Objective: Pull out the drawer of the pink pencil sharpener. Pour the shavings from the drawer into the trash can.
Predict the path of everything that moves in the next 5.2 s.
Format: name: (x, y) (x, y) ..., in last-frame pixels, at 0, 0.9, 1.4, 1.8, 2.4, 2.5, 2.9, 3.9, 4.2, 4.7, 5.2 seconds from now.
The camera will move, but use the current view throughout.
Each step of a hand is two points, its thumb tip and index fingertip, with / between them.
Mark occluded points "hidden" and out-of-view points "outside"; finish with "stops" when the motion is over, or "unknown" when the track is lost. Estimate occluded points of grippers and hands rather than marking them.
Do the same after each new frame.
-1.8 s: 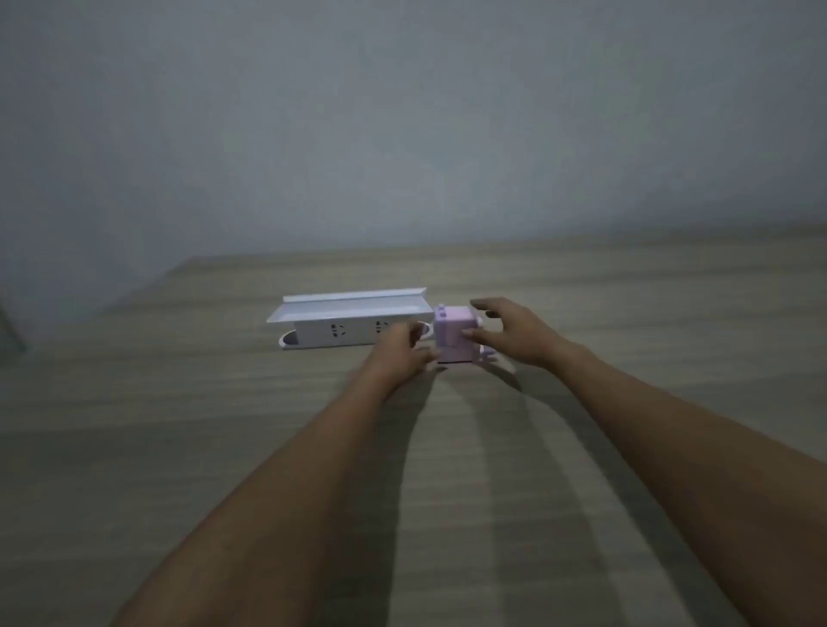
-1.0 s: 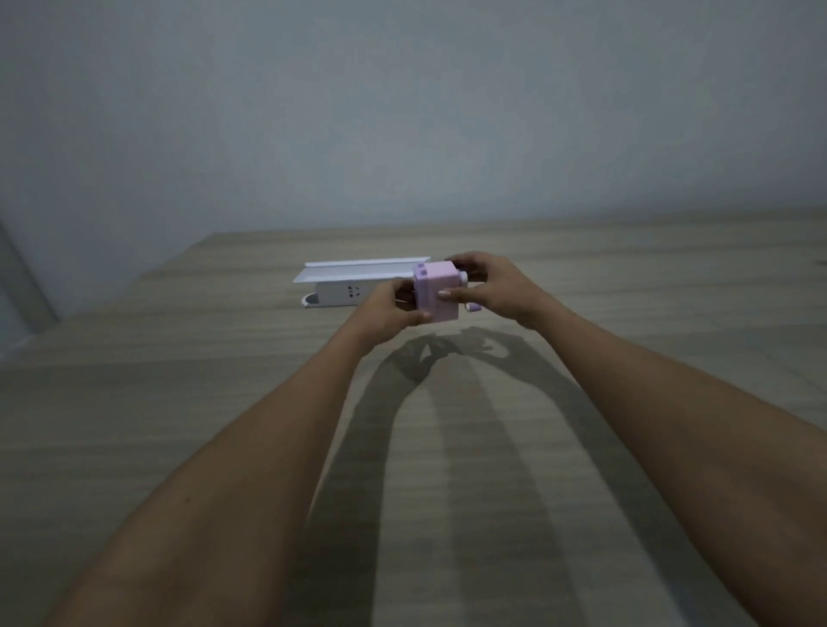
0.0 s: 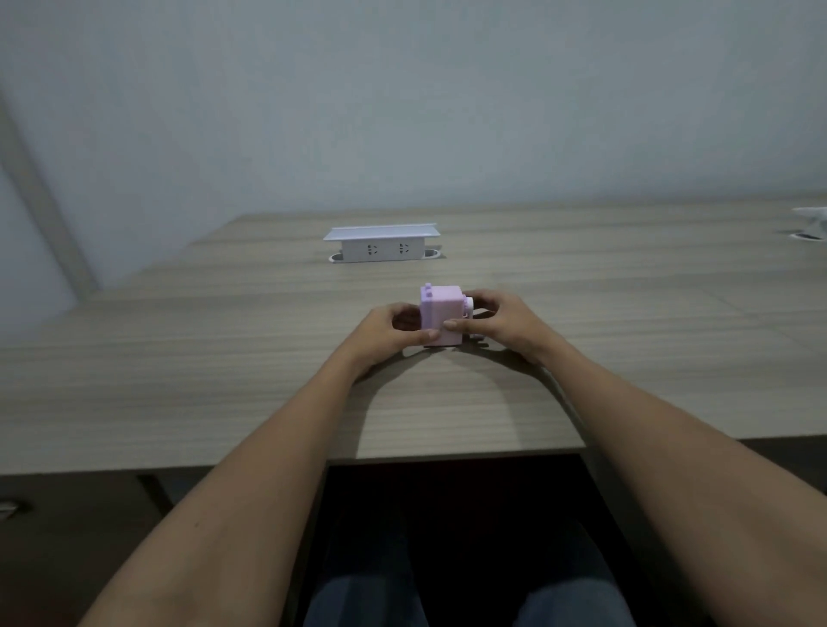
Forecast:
translucent pink shavings drawer: hidden (403, 327) (379, 300) (478, 255) outside outside outside outside outside outside outside
left hand: (435, 337)/(429, 316) (396, 340)/(391, 317) (368, 314)/(365, 293) (469, 271)/(461, 247) outside outside outside outside outside outside outside
right hand: (449, 326)/(448, 299) (452, 327)/(446, 307) (458, 303)/(463, 272) (500, 261)/(494, 242) outside outside outside outside outside outside outside

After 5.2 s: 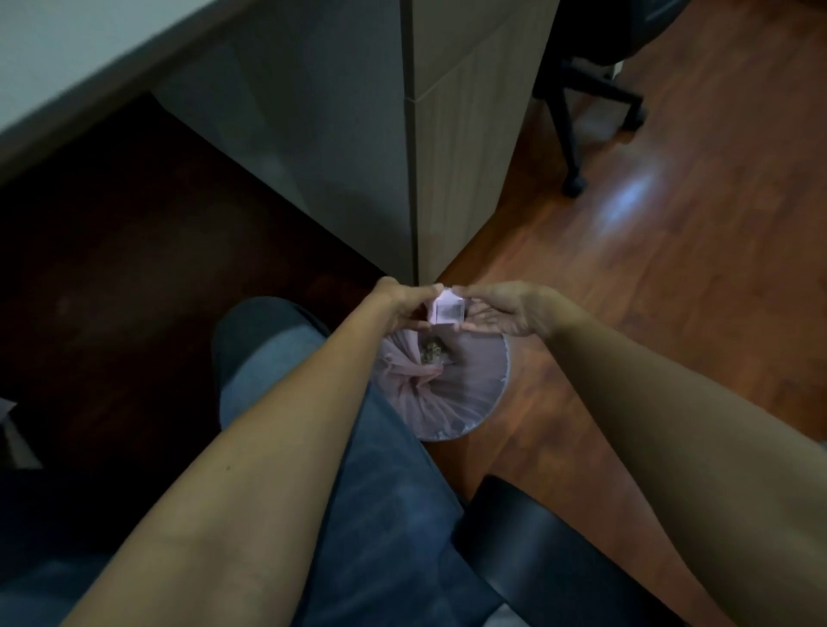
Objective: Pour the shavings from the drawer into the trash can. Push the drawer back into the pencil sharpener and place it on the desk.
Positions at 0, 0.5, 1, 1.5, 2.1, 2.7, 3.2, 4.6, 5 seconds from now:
translucent pink shavings drawer: (447, 308) (445, 270) (458, 108) outside hidden hidden outside hidden hidden
left hand: (443, 288)/(425, 301) (434, 281)/(427, 271) (453, 140)/(437, 91) outside unknown
right hand: (450, 291)/(454, 305) (463, 272)/(456, 267) (488, 145)/(469, 96) outside unknown

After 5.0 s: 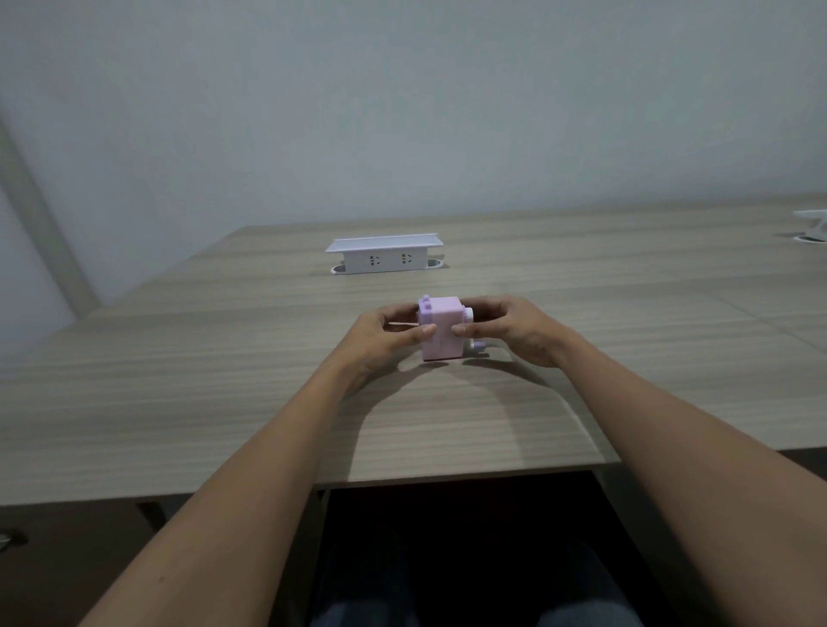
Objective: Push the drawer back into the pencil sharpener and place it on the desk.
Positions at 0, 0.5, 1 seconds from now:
pink pencil sharpener: (443, 327) (450, 271) (450, 246)
left hand: (435, 330)/(427, 310) (442, 263)/(440, 248) (441, 241)/(437, 230)
right hand: (459, 335)/(451, 311) (464, 269)/(456, 251) (458, 244)/(452, 230)

